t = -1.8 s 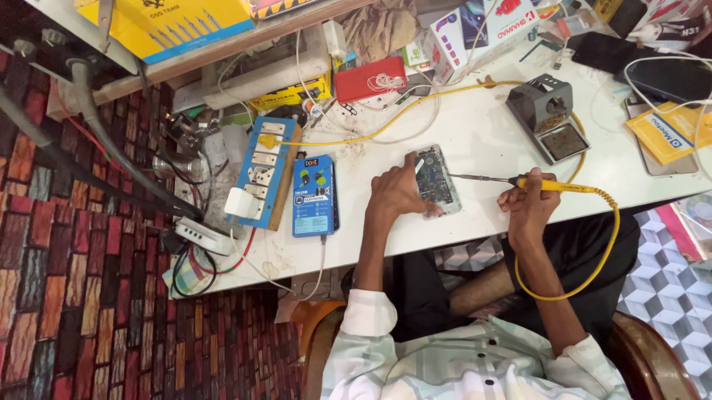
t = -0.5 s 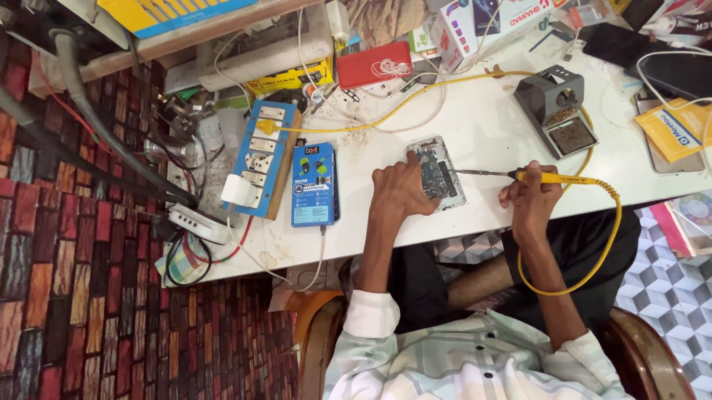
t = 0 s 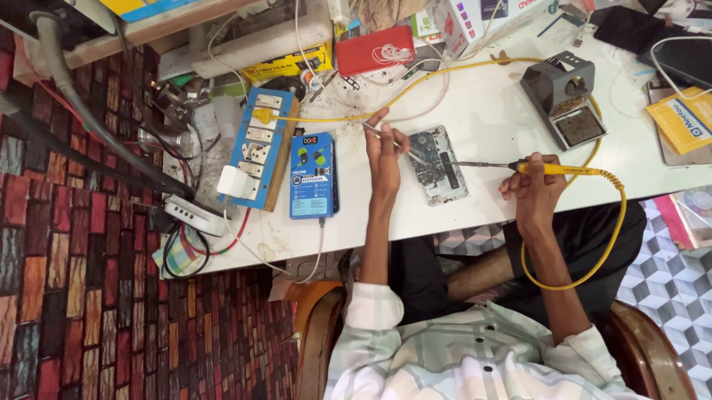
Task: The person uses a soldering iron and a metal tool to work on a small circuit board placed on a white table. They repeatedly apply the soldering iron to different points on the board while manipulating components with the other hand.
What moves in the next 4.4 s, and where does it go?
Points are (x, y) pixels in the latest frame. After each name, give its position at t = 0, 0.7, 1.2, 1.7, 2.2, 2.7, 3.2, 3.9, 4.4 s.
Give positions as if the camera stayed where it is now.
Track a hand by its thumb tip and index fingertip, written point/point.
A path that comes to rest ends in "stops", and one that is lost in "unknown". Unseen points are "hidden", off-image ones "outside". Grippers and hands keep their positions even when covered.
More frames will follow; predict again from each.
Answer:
yellow soldering iron: (532, 168) (534, 168) (532, 168) (531, 170) (531, 169) (524, 169) (520, 171) (516, 172) (514, 174)
metal tweezers: (392, 142) (421, 138) (397, 146) (422, 156) (413, 151) (399, 163) (401, 156) (398, 165) (393, 166)
left hand: (386, 123)/(389, 110) (419, 119)/(429, 114) (421, 142)/(407, 136) (445, 205)/(413, 151) (433, 205)/(408, 144) (396, 145)/(386, 126) (389, 144)/(387, 129) (395, 155)/(397, 139) (396, 164)/(395, 147)
right hand: (536, 149)/(531, 163) (538, 149)/(532, 161) (538, 148)/(533, 165) (539, 151)/(533, 165) (537, 148)/(533, 164) (529, 150)/(526, 164) (525, 151)/(524, 167) (520, 152)/(521, 170) (519, 157)/(520, 172)

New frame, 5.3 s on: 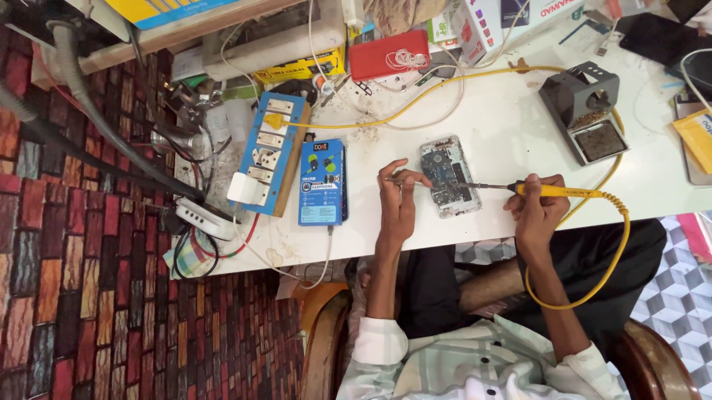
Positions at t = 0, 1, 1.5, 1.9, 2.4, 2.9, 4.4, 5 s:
yellow soldering iron: (530, 189) (528, 188) (529, 187) (527, 187) (546, 177) (537, 184) stops
right hand: (534, 171)/(532, 188) (531, 173)/(529, 188) (534, 170)/(530, 185) (532, 173)/(531, 188) (558, 163)/(540, 170) (545, 167)/(534, 179) stops

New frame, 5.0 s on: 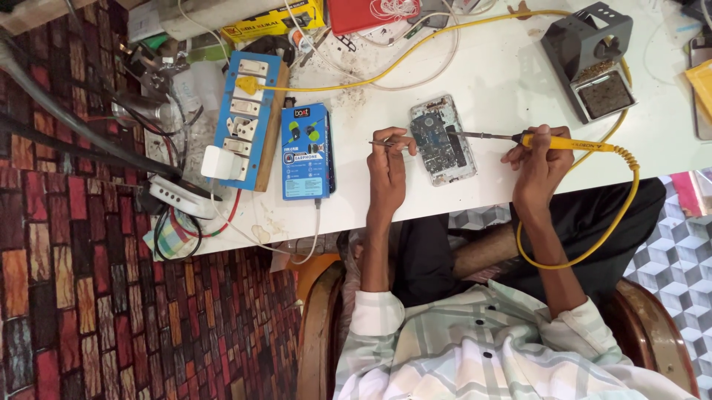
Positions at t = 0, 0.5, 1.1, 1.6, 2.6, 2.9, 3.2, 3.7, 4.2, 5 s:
metal tweezers: (390, 142) (391, 142) (391, 141) (394, 142) (393, 142) (394, 142) (394, 140) (393, 140) (396, 123) (409, 125)
left hand: (396, 142)/(404, 133) (396, 142)/(405, 132) (396, 141)/(406, 132) (397, 144)/(408, 132) (398, 141)/(408, 134) (399, 140)/(409, 133) (399, 140)/(409, 133) (399, 140)/(409, 134) (395, 117)/(403, 114) (406, 118)/(415, 112)

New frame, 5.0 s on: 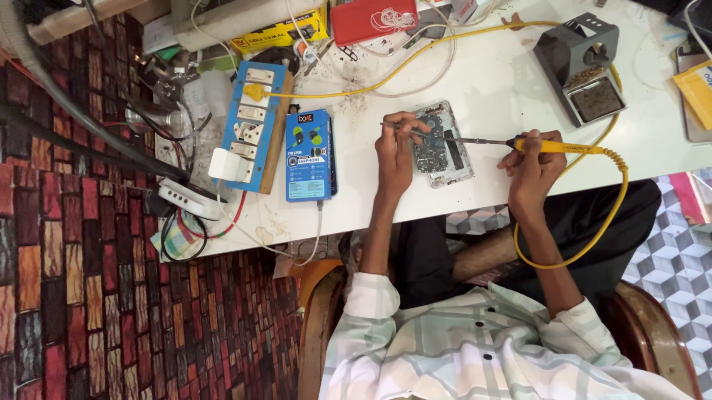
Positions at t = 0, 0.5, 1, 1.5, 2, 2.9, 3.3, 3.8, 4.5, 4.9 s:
metal tweezers: (407, 130) (410, 143) (410, 135) (406, 134) (415, 144) (409, 137) stops
left hand: (405, 123)/(414, 118) (403, 131)/(415, 127) (407, 126)/(416, 121) (407, 129)/(417, 122) (411, 134)/(425, 130) stops

